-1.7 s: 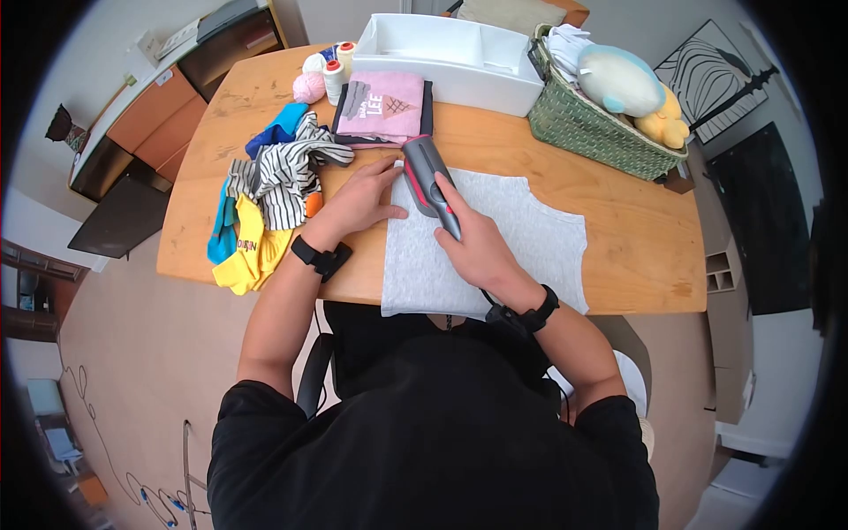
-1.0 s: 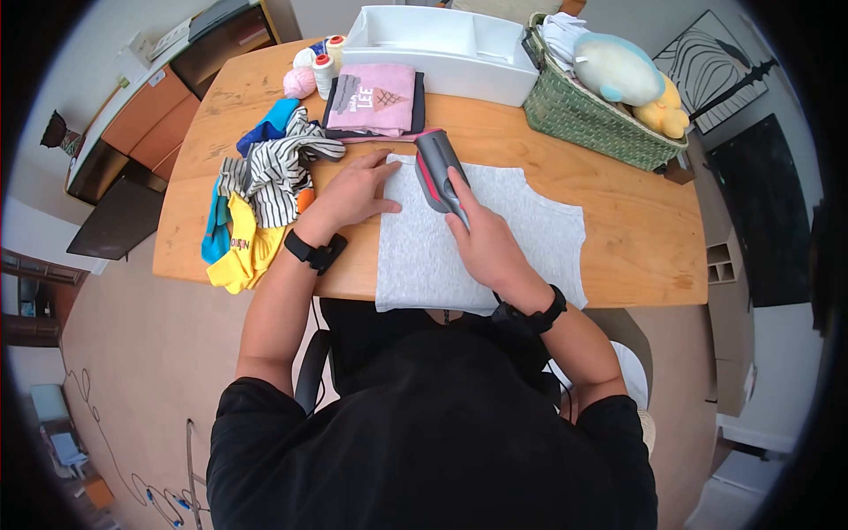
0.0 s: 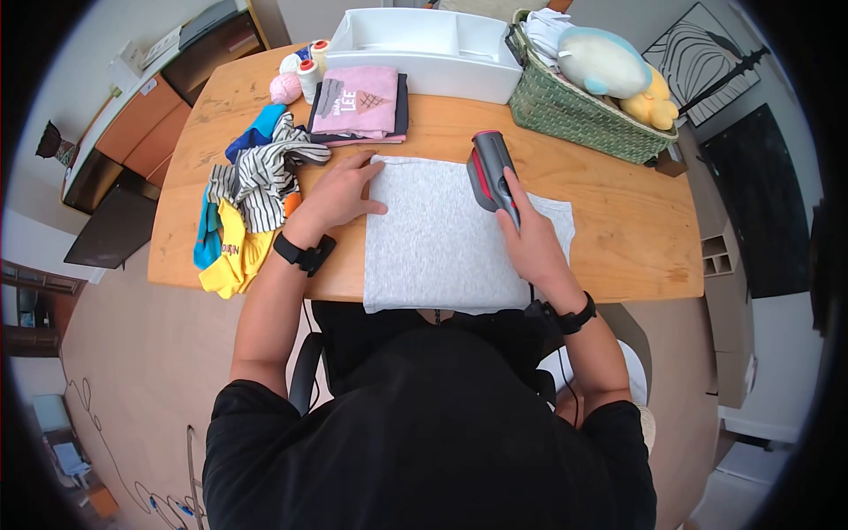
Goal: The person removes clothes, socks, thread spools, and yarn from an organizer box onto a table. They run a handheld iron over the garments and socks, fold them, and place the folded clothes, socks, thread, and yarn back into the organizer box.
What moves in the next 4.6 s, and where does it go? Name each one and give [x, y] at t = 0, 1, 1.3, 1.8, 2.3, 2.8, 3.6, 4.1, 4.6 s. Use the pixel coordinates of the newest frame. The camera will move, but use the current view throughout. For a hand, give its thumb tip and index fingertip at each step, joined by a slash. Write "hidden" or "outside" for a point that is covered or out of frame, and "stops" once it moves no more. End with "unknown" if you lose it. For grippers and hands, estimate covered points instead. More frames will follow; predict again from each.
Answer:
grey and pink handheld iron: [496, 178] [414, 218] [405, 248] [453, 247] [541, 245] [545, 229] [578, 239] [579, 270] [542, 266]
left hand: [379, 211]/[381, 164] [374, 198]/[383, 164] [374, 198]/[381, 164] [384, 228]/[382, 163] stops
right hand: [501, 213]/[511, 168] [445, 261]/[436, 206] [442, 295]/[427, 238] [472, 303]/[476, 246] [545, 293]/[559, 249] [553, 272]/[571, 231] [578, 285]/[598, 248] [575, 317]/[597, 279] [547, 319]/[568, 274]

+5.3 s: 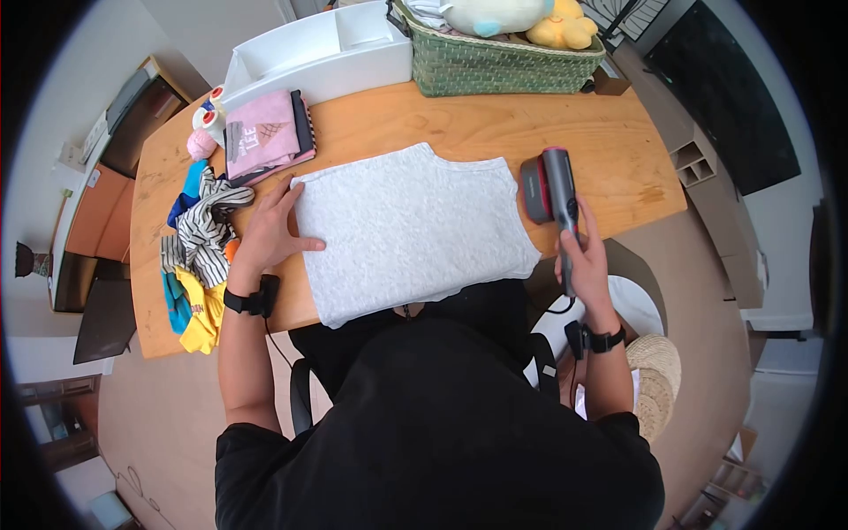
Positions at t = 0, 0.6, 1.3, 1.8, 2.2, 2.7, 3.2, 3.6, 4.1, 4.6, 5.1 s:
grey and pink handheld iron: [556, 199] [570, 168] [569, 166] [569, 166] [569, 166] [569, 166] [567, 166] [555, 167] [402, 205] [384, 223] [341, 268]
grey sleeveless shirt with burger print: [408, 232] [408, 232] [412, 227] [408, 220] [402, 201] stops
left hand: [320, 249]/[300, 185] [318, 258]/[303, 217] [305, 202]/[300, 182] [294, 171]/[287, 162] [287, 158]/[286, 140] [367, 315]/[333, 247] [338, 297]/[320, 254] [332, 291]/[319, 256] [323, 290]/[311, 265] [324, 292]/[314, 272] [327, 302]/[319, 296]
right hand: [565, 230]/[578, 195] [582, 192]/[594, 171] [481, 168]/[478, 148] [480, 146]/[487, 145] [468, 117]/[471, 102] [442, 289]/[433, 232] [577, 199]/[592, 176] [562, 213]/[573, 164] [437, 254]/[419, 197] [425, 266]/[403, 212] [390, 311]/[358, 265]

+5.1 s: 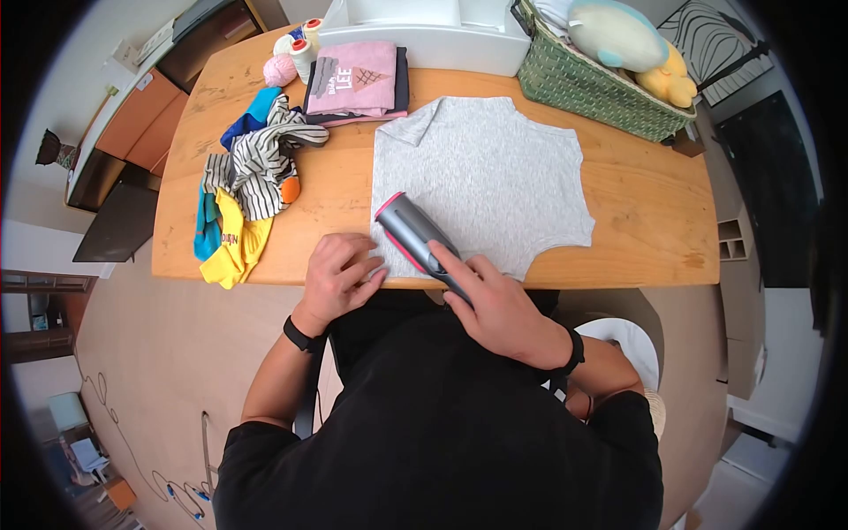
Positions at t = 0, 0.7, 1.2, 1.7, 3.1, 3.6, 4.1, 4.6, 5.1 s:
grey and pink handheld iron: [419, 241] [469, 240] [526, 233] [557, 227] [646, 212] stops
grey sleeveless shirt with burger print: [474, 187] [474, 187] [474, 187] [474, 187] [474, 187] [475, 209] [477, 195] [477, 188] [478, 186]
left hand: [382, 270]/[377, 262] [385, 272]/[378, 268] [388, 272]/[381, 266] [387, 268]/[379, 265] [380, 268]/[399, 243] [376, 286]/[388, 270] [369, 249]/[381, 232] [376, 229]/[354, 188] [370, 227]/[355, 189]
right hand: [453, 298]/[438, 243] [494, 301]/[488, 246] [539, 291]/[550, 237] [563, 279]/[578, 228] [626, 244]/[645, 218] [525, 294]/[520, 267] [538, 255]/[535, 245] [577, 245]/[583, 230] [581, 248]/[586, 233]

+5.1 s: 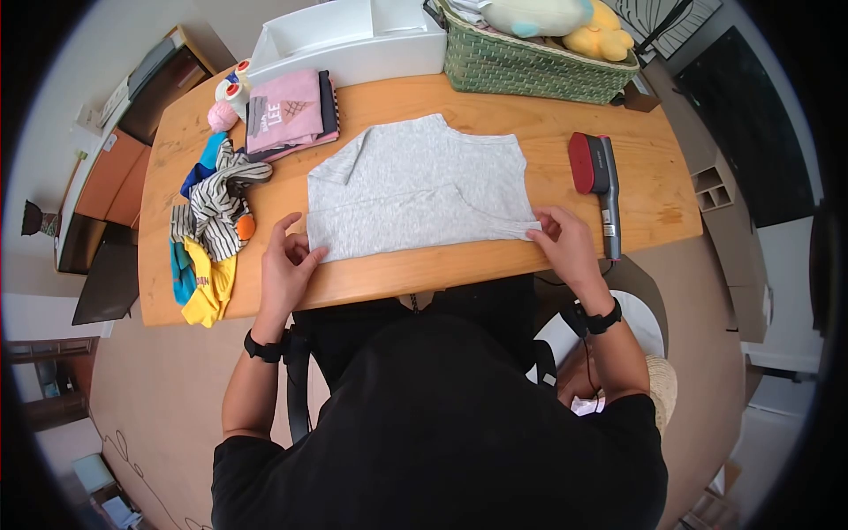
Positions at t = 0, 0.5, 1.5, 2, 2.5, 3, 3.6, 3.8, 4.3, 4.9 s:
grey sleeveless shirt with burger print: [419, 188] [419, 192] [408, 192] [411, 193] [406, 196] [415, 212] [419, 212] stops
left hand: [320, 248]/[301, 216] [319, 248]/[302, 217] [346, 261]/[335, 218] [355, 185]/[341, 176] [316, 173]/[317, 170] [318, 230]/[319, 222] [318, 232]/[320, 223] [313, 231]/[317, 221] [320, 235]/[317, 230] [329, 192]/[334, 181]
right hand: [534, 229]/[537, 212] [532, 222]/[532, 204] [449, 238]/[455, 185] [448, 152]/[447, 127] [444, 143]/[441, 135] [481, 189]/[460, 178] [520, 164]/[509, 157] [531, 176]/[519, 165] [535, 185]/[532, 181] [526, 179]/[524, 167]

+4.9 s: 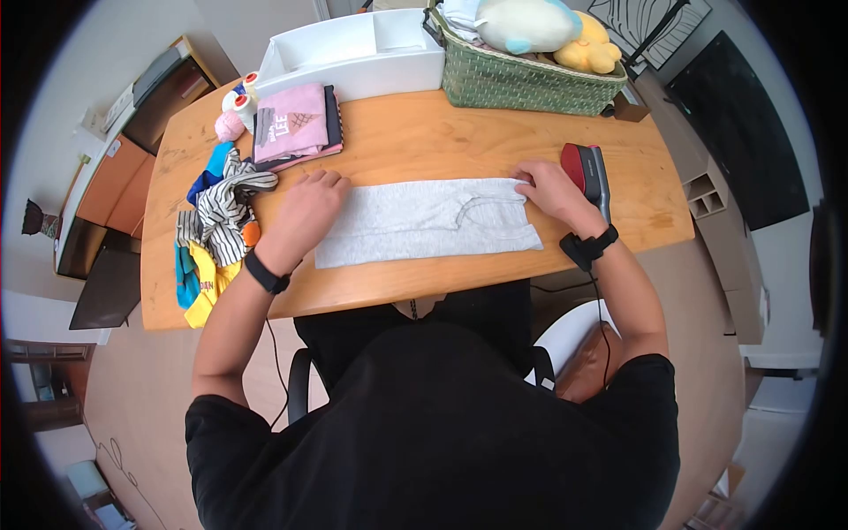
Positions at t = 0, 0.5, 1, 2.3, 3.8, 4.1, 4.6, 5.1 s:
grey sleeveless shirt with burger print: [425, 220] [453, 217] [448, 202] [437, 217] [432, 245] [432, 224] [427, 204] [421, 206]
left hand: [334, 201]/[339, 190] [395, 138]/[393, 140] [431, 286]/[446, 256] [417, 238]/[401, 231] [399, 290]/[413, 262] [403, 257]/[411, 236] [394, 215]/[387, 212] [434, 228]/[415, 164]
right hand: [520, 188]/[519, 177] [539, 249]/[545, 245] [520, 286]/[506, 253] [465, 226]/[469, 218] [483, 282]/[459, 260] [471, 244]/[457, 229] [461, 206]/[466, 200] [423, 214]/[432, 160]

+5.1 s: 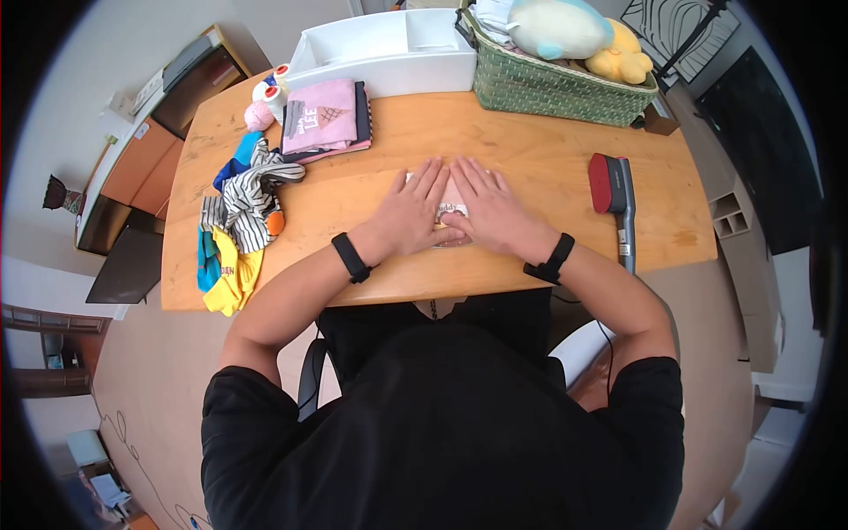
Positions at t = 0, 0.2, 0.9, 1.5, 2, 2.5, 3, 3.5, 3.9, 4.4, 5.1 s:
grey sleeveless shirt with burger print: [448, 207] [448, 207] [449, 215] [320, 110] stops
black and white striped shirt: [249, 193] [249, 193] [249, 193] [249, 193] [249, 193] [249, 193] [254, 192] [216, 168] [262, 181] [423, 231] [486, 208]
left hand: [458, 230]/[442, 164] [455, 232]/[432, 163] [425, 214]/[423, 189] [296, 96]/[280, 87] [341, 150]/[313, 89] [288, 172]/[260, 136] [248, 210]/[236, 207] [140, 133]/[143, 137] [110, 77]/[135, 69] [335, 74]/[334, 83] [451, 308]/[465, 292]
right hand: [448, 215]/[460, 162] [452, 221]/[462, 165] [469, 203]/[474, 189] [335, 85]/[354, 80] [321, 119]/[313, 87] [348, 161]/[343, 111] [469, 257]/[472, 236] [465, 256]/[466, 237] [386, 225]/[402, 156] [524, 252]/[492, 247] [552, 290]/[551, 248]

